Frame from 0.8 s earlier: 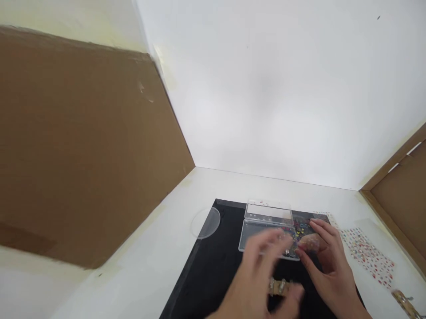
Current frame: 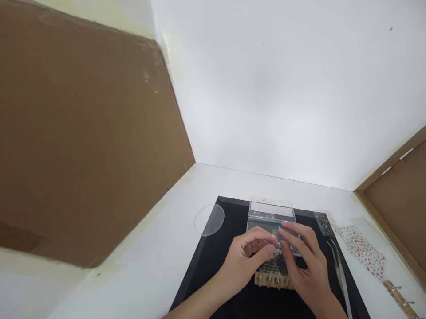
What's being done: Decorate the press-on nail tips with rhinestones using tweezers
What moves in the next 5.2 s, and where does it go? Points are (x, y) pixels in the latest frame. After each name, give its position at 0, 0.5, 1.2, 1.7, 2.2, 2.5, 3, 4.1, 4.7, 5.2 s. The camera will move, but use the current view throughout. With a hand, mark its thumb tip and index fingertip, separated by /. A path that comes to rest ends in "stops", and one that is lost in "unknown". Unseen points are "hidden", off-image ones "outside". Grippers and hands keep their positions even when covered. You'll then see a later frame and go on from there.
clear sheet of colorful nail stickers: (276, 248) (270, 238) (280, 235) (279, 246) (276, 254) (276, 252) (275, 254) (246, 224) stops
left hand: (275, 247)/(276, 242) (264, 227)/(264, 225) (273, 238)/(273, 230) (275, 257)/(283, 248) (270, 253)/(276, 255) (268, 263)/(281, 267) (260, 248)/(272, 254) (272, 251)/(277, 243) (272, 247)/(275, 246) (265, 245)/(270, 251)
right hand: (288, 240)/(278, 233) (286, 242)/(285, 224) (294, 230)/(291, 237) (284, 245)/(281, 233) (281, 261)/(277, 250) (280, 265)/(272, 263) (286, 250)/(282, 258) (276, 244)/(278, 232) (276, 247)/(274, 231) (278, 250)/(273, 239)

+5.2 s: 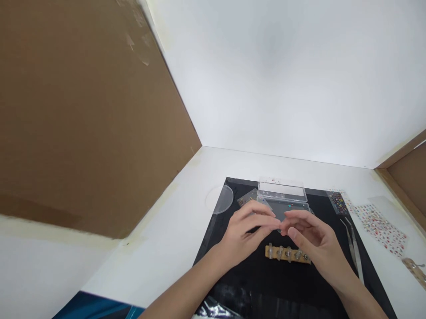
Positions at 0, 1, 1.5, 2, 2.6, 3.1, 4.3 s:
left hand: (274, 222)/(279, 228) (277, 250)/(273, 238) (280, 251)/(275, 226) (287, 240)/(279, 212) (253, 250)/(256, 243) (265, 248)/(261, 245) (269, 263)/(271, 259)
right hand: (288, 227)/(283, 217) (282, 250)/(277, 249) (282, 251)/(273, 254) (285, 247)/(278, 253) (281, 237)/(276, 244) (278, 238)/(269, 244) (281, 269)/(272, 241)

